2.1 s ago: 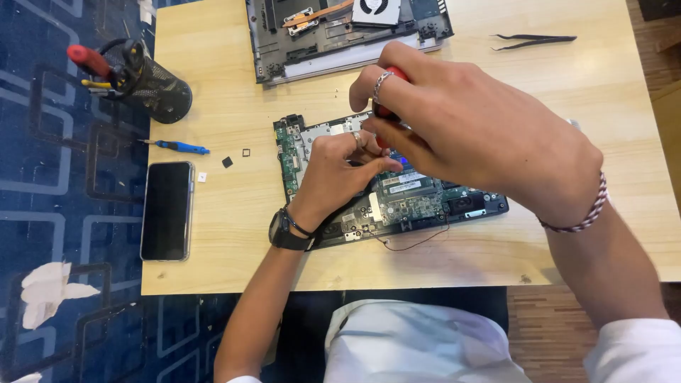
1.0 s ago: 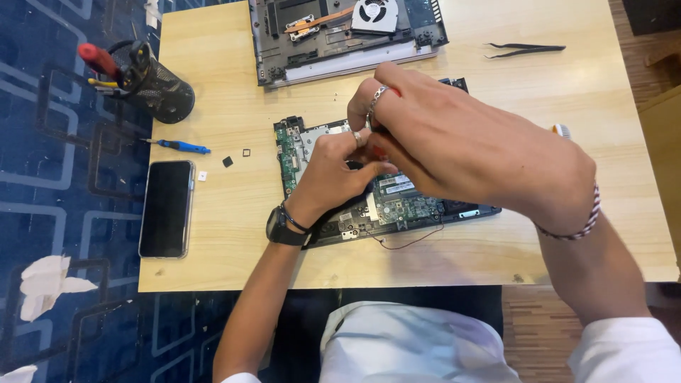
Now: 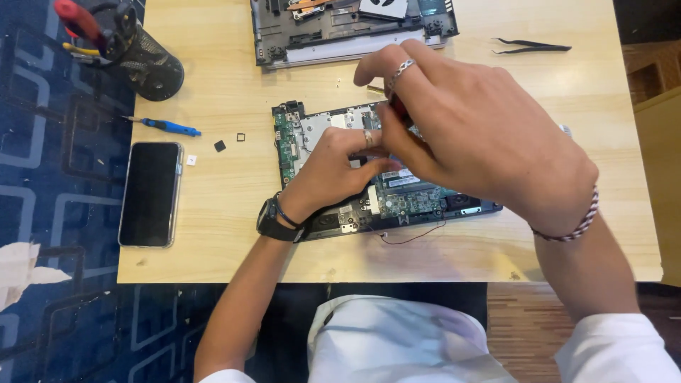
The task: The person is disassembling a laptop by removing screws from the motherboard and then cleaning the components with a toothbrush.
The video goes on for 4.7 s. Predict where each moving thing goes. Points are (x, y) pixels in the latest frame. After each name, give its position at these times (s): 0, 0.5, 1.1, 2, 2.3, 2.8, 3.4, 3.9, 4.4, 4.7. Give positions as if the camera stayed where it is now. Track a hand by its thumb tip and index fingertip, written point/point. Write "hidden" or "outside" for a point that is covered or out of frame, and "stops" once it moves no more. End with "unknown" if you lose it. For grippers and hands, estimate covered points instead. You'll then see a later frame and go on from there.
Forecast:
red and black screwdriver: (398, 115) (401, 107) (399, 116) (379, 138) (404, 112) (421, 131) (435, 105) (451, 92) (485, 57) (468, 63)
left hand: (401, 166)/(402, 156) (383, 145)/(397, 142) (388, 154)/(379, 146) (388, 156)/(378, 162) (387, 152)/(397, 161) (395, 153)/(394, 159) (390, 153)/(401, 136) (377, 160)/(381, 153) (383, 159)/(372, 153) (387, 167)/(369, 150)
right hand: (384, 107)/(378, 80) (384, 106)/(391, 88) (376, 120)/(395, 98) (361, 147)/(361, 150) (372, 112)/(413, 94) (446, 130)/(396, 150) (425, 114)/(422, 63) (450, 109)/(438, 58) (469, 63)/(484, 23) (452, 70)/(463, 33)

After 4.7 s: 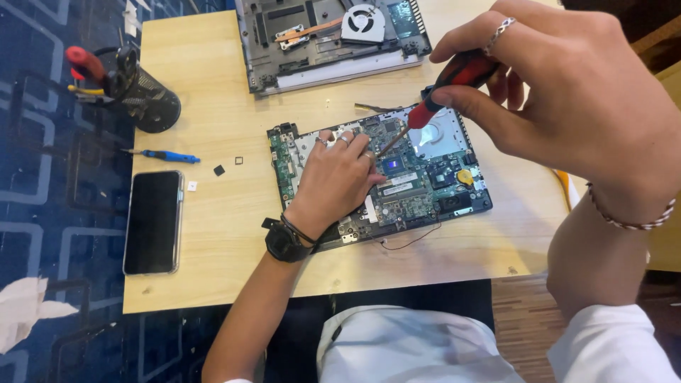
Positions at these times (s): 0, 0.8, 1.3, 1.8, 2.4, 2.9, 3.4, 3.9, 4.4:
red and black screwdriver: (451, 82) (474, 83) (410, 117) (405, 114) (401, 115) (403, 130) (397, 126) (466, 88) (463, 93)
left hand: (384, 181)/(365, 166) (387, 178)/(364, 166) (368, 174)/(368, 175) (369, 170)/(366, 170) (382, 170)/(383, 163) (385, 169)/(386, 161) (394, 180)/(382, 160) (374, 175)/(367, 176) (377, 175)/(364, 170)
right hand: (438, 89)/(444, 57) (459, 91)/(475, 55) (406, 130)/(400, 98) (400, 123)/(398, 95) (396, 128)/(389, 98) (362, 142)/(364, 86) (360, 124)/(359, 87) (417, 64)/(437, 28) (414, 70)/(430, 39)

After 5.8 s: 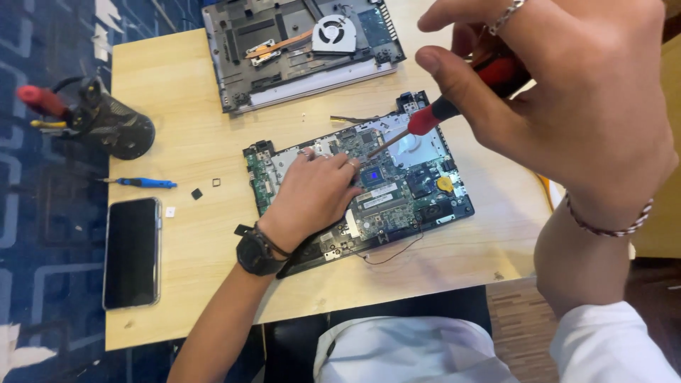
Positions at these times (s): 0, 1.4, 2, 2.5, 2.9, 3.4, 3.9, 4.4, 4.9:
red and black screwdriver: (468, 96) (524, 64) (453, 85) (449, 114) (433, 171) (422, 166) (416, 165) (371, 210) (372, 213)
left hand: (362, 190)/(352, 174) (296, 119)/(292, 120) (366, 189)/(368, 164) (372, 199)/(374, 194) (371, 224)/(364, 223) (364, 224)/(369, 225) (364, 226)/(366, 230) (365, 233)/(363, 235) (375, 247)/(362, 228)
right hand: (420, 42)/(439, 27) outside/(553, 12) (402, 62)/(455, 27) (426, 77)/(479, 55) (413, 194)/(431, 154) (402, 188)/(418, 153) (396, 188)/(410, 152) (369, 242)/(355, 206) (354, 226)/(366, 212)

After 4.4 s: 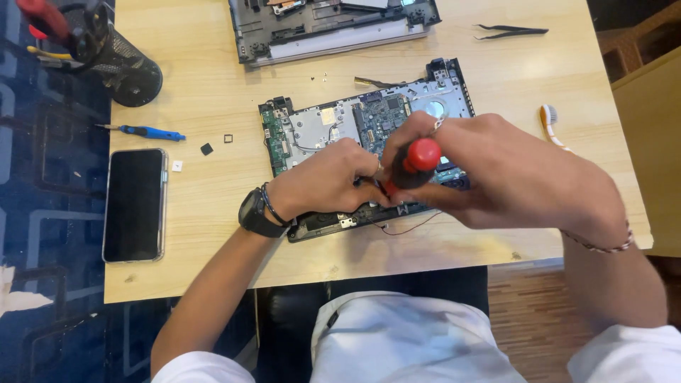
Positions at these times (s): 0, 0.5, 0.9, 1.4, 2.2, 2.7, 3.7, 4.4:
red and black screwdriver: (411, 168) (413, 170) (421, 164) (408, 187) (422, 185) (454, 165) (567, 107) (537, 203)
left hand: (388, 200)/(387, 202) (398, 215)/(384, 195) (403, 209)/(380, 192) (402, 213)/(379, 193) (398, 212)/(385, 196) (373, 197)/(385, 191) (315, 87)/(308, 80) (315, 86)/(308, 74)
right hand: (404, 204)/(393, 163) (392, 183)/(406, 170) (408, 204)/(404, 138) (401, 230)/(402, 181) (408, 221)/(398, 162) (448, 187)/(440, 142) (535, 142)/(577, 52) (551, 208)/(593, 187)

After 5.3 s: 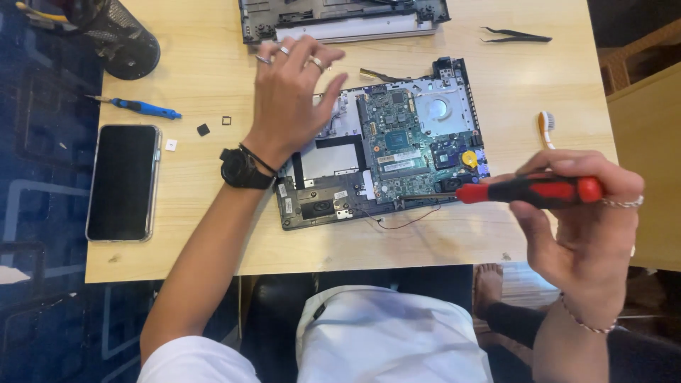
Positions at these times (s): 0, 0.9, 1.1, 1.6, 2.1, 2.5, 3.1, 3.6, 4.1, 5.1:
red and black screwdriver: (521, 191) (460, 184) (467, 178) (455, 176) (508, 164) (573, 169) (573, 70) (538, 85) (547, 82) (599, 193)
left hand: (348, 75)/(343, 55) (426, 203)/(423, 197) (432, 218)/(424, 189) (425, 219)/(418, 178) (417, 215)/(426, 182) (409, 197)/(400, 202) (403, 208)/(396, 192) (381, 206)/(392, 188) (385, 188)/(401, 186) (309, 50)/(305, 56)
right hand: (518, 205)/(564, 172) (430, 205)/(441, 143) (420, 195)/(450, 149) (434, 193)/(463, 152) (474, 187)/(505, 130) (544, 174)/(604, 131) (617, 36)/(623, 47) (572, 56)/(581, 66) (585, 57)/(594, 69) (632, 200)/(659, 179)

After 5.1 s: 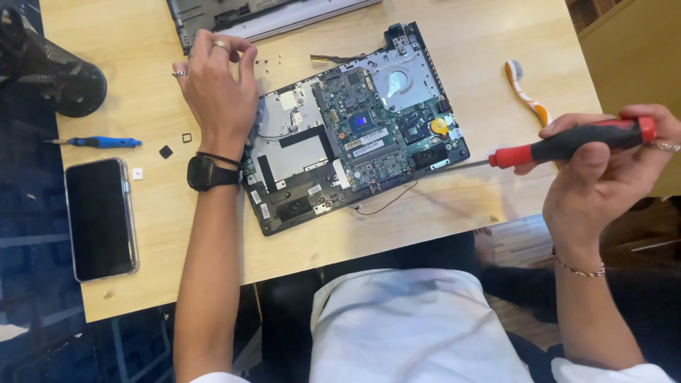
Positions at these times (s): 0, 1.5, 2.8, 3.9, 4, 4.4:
red and black screwdriver: (564, 145) (475, 143) (491, 133) (503, 126) (495, 126) (491, 126)
left hand: (250, 50)/(247, 57) (417, 161)/(425, 160) (447, 174)/(434, 165) (446, 167)/(440, 158) stops
right hand: (595, 147)/(623, 118) (450, 152)/(453, 138) (540, 127)/(506, 103) (500, 127)/(510, 98) (500, 127)/(500, 97) (494, 129)/(492, 96)

